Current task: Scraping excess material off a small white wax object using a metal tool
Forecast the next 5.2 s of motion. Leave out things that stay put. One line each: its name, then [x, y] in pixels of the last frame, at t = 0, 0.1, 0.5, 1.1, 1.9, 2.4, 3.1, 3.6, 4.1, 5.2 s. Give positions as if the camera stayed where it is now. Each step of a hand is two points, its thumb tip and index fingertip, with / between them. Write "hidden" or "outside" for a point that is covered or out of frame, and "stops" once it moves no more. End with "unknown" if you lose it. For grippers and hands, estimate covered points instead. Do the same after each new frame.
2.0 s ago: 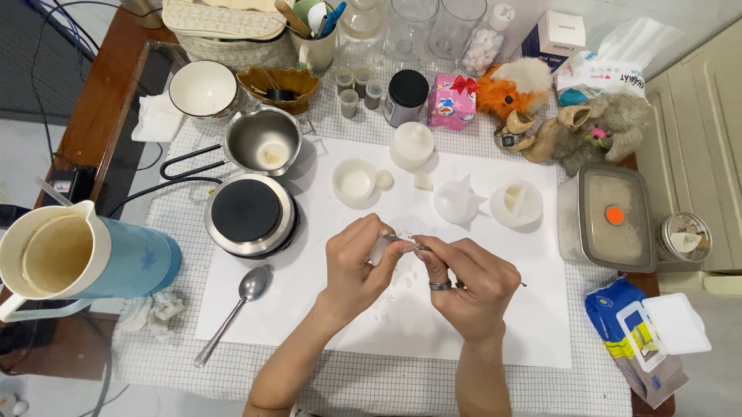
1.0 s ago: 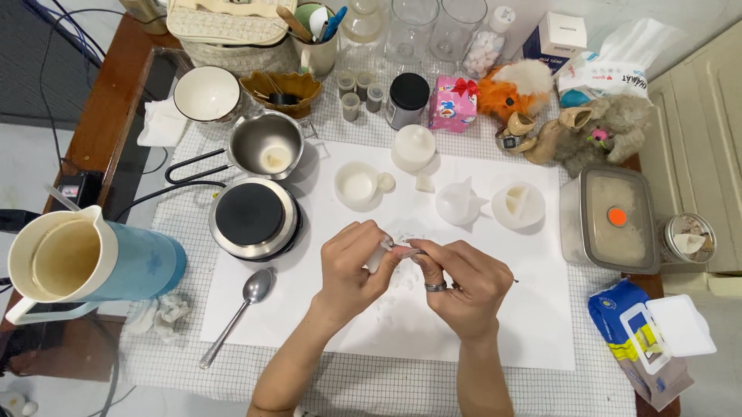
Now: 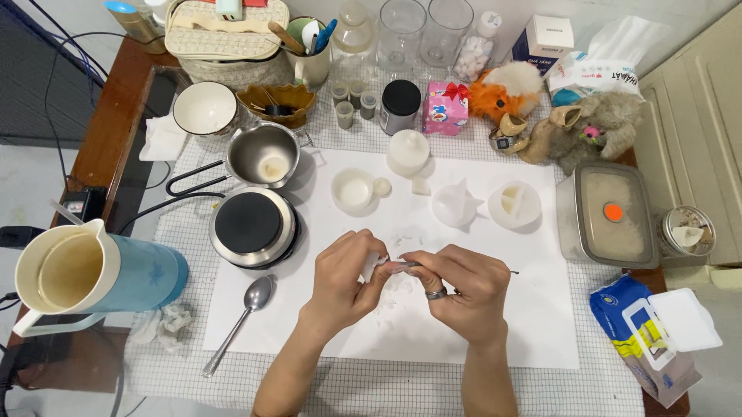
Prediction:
small white wax piece: [371, 265] [369, 264] [365, 262] [377, 258] [373, 257] [365, 267] [370, 263] [365, 253] [372, 244] [373, 243]
left hand: [400, 261]/[386, 263] [394, 257]/[381, 259] [391, 249]/[375, 254] [404, 258]/[392, 255] [405, 258]/[389, 256] [396, 253]/[380, 269] [399, 250]/[387, 261] [398, 256]/[371, 238] [395, 247]/[392, 231] [402, 254]/[393, 236]
right hand: [411, 259]/[407, 258] [407, 257]/[404, 256] [406, 254]/[405, 248] [409, 258]/[405, 260] [412, 259]/[408, 260] [405, 255]/[404, 251] [404, 253]/[404, 254] [409, 253]/[408, 252] [416, 247]/[413, 244] [411, 250]/[407, 249]

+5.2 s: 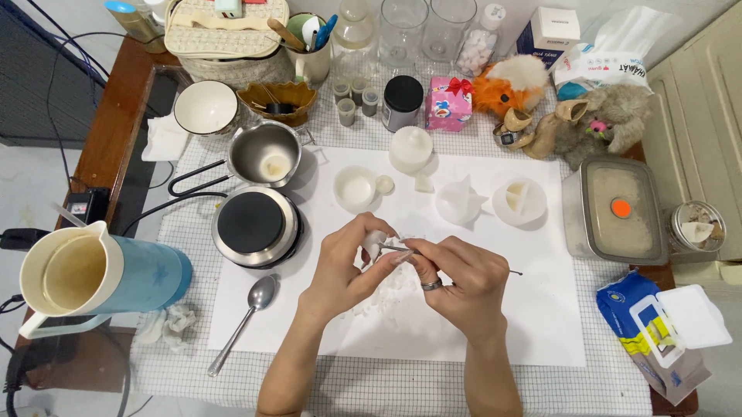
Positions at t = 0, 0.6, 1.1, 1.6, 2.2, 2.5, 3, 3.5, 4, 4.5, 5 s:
small white wax piece: [374, 243] [377, 249] [374, 258] [372, 254] [377, 260] [373, 260] [369, 239] [377, 260] [373, 243] [373, 261] [365, 252]
left hand: [404, 255]/[394, 236] [398, 253]/[391, 244] [401, 254]/[389, 260] [412, 255]/[384, 256] [409, 256]/[393, 259] [403, 247]/[386, 262] [412, 260]/[383, 240] [407, 250]/[391, 260] [410, 253]/[389, 239] [402, 252]/[390, 258] [400, 245]/[380, 249]

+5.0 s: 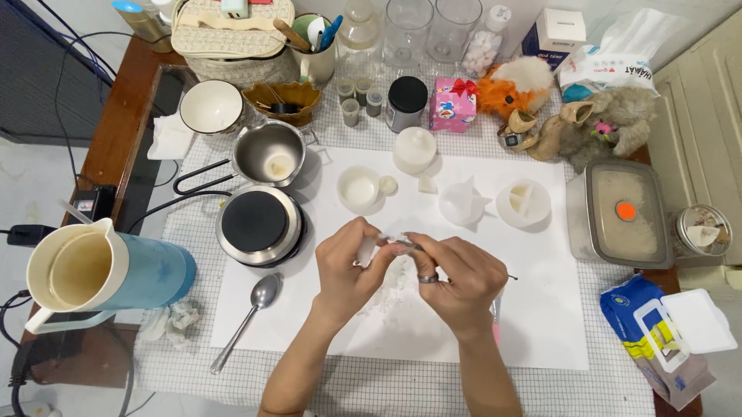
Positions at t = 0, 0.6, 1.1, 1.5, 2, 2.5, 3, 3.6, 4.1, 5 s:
small white wax piece: [368, 249] [375, 244] [377, 258] [375, 246] [381, 258] [376, 246] [351, 242] [376, 247] [386, 250] [390, 259]
thin metal carving tool: [448, 257] [449, 260] [453, 257] [448, 254] [451, 260] [455, 255] [467, 246] [460, 256] [460, 261] [447, 267]
left hand: [402, 242]/[382, 247] [409, 253]/[393, 242] [400, 248]/[391, 255] [403, 243]/[388, 241] [408, 252]/[398, 255] [400, 239]/[397, 241] [391, 241]/[376, 221] [385, 245]/[399, 228] [397, 247]/[408, 235] [421, 276]/[417, 259]
right hand: [411, 243]/[411, 240] [415, 252]/[411, 250] [412, 246]/[407, 245] [410, 242]/[406, 239] [415, 252]/[413, 252] [411, 236]/[411, 234] [450, 240]/[450, 229] [437, 246]/[435, 239] [431, 250]/[427, 242] [424, 264]/[419, 252]

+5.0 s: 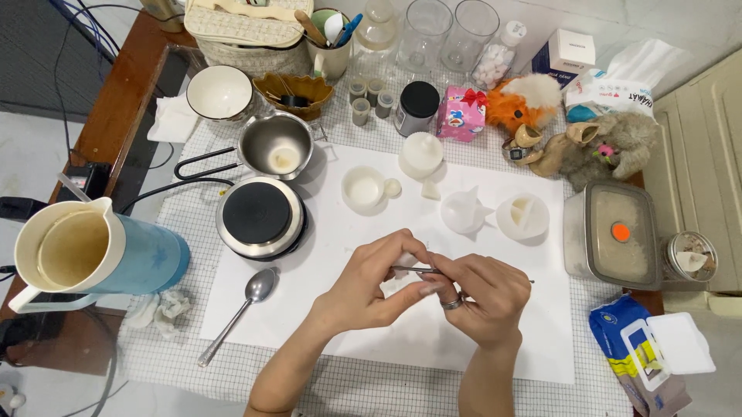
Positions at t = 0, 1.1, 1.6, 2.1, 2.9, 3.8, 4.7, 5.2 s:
small white wax piece: [403, 262] [383, 190] [382, 229] [394, 230] [405, 239] hidden [420, 365] [392, 261]
thin metal carving tool: [459, 275] [530, 268] [491, 284] [442, 288] [443, 288] [643, 340] [547, 293] [468, 295]
left hand: [435, 282]/[430, 264] [363, 183]/[381, 181] [383, 238]/[398, 212] [392, 232]/[405, 215] [387, 240]/[411, 220] outside [415, 352]/[436, 352] [381, 260]/[423, 242]
right hand: [436, 270]/[431, 258] [538, 264]/[584, 229] [493, 274]/[483, 251] [425, 270]/[423, 237] [428, 267]/[422, 240] [690, 364]/[653, 328] [510, 295]/[519, 274] [440, 282]/[440, 273]

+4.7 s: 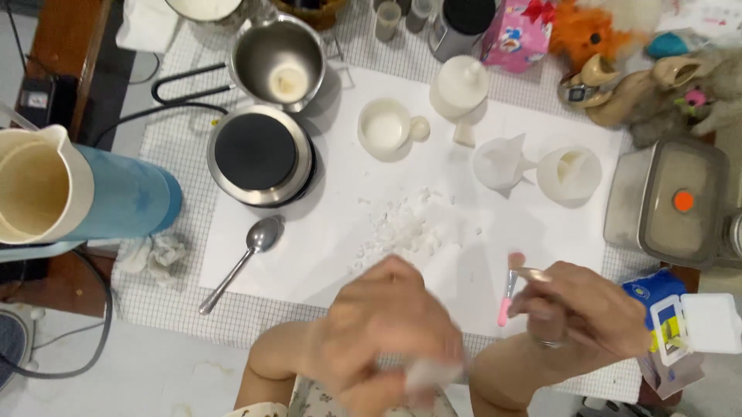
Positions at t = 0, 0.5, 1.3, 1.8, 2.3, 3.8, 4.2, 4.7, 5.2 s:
small white wax piece: [429, 374] [399, 259] [400, 269] [402, 270] [404, 268] [401, 243] [404, 254] [396, 260] [390, 253]
thin metal carving tool: [562, 292] [479, 293] [479, 292] [478, 286] [473, 279] [475, 274] [474, 276] [475, 269] [469, 265]
left hand: [424, 360]/[445, 361] [387, 260]/[431, 239] [434, 296]/[420, 263] [429, 284]/[414, 262] [426, 263]/[408, 266] [423, 276]/[423, 227] [425, 267]/[427, 245] [425, 263]/[423, 255] [421, 245]/[412, 251]
right hand: [524, 294]/[533, 272] [449, 280]/[449, 271] [438, 281]/[436, 274] [437, 274]/[436, 267] [433, 265]/[432, 257] [441, 260]/[437, 257] [439, 263]/[433, 265] [434, 256]/[429, 255] [431, 245]/[426, 247]

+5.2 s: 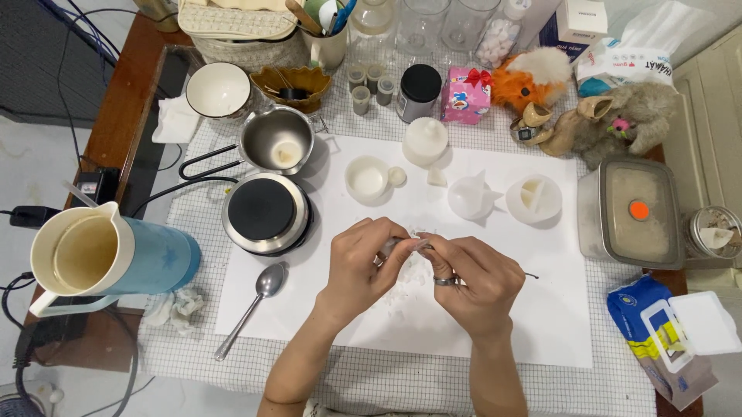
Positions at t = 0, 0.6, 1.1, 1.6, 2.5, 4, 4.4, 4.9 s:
small white wax piece: [388, 248] [403, 245] [403, 241] [398, 248] [391, 239] [409, 253] [396, 253] [385, 238]
thin metal carving tool: [466, 257] [481, 258] [471, 264] [475, 270] [494, 255] [484, 269] [475, 262] [471, 269]
left hand: [418, 239]/[410, 246] [430, 265]/[420, 242] [430, 270]/[433, 231] [420, 264]/[424, 238] [425, 255]/[416, 234] [433, 265]/[429, 252] [421, 246]/[418, 252] [425, 262]/[407, 204]
right hand: [428, 239]/[424, 240] [445, 242]/[441, 242] [441, 252]/[434, 249] [439, 261]/[432, 254] [464, 236]/[461, 230] [447, 262]/[445, 255] [430, 250]/[435, 243] [435, 260]/[434, 250]

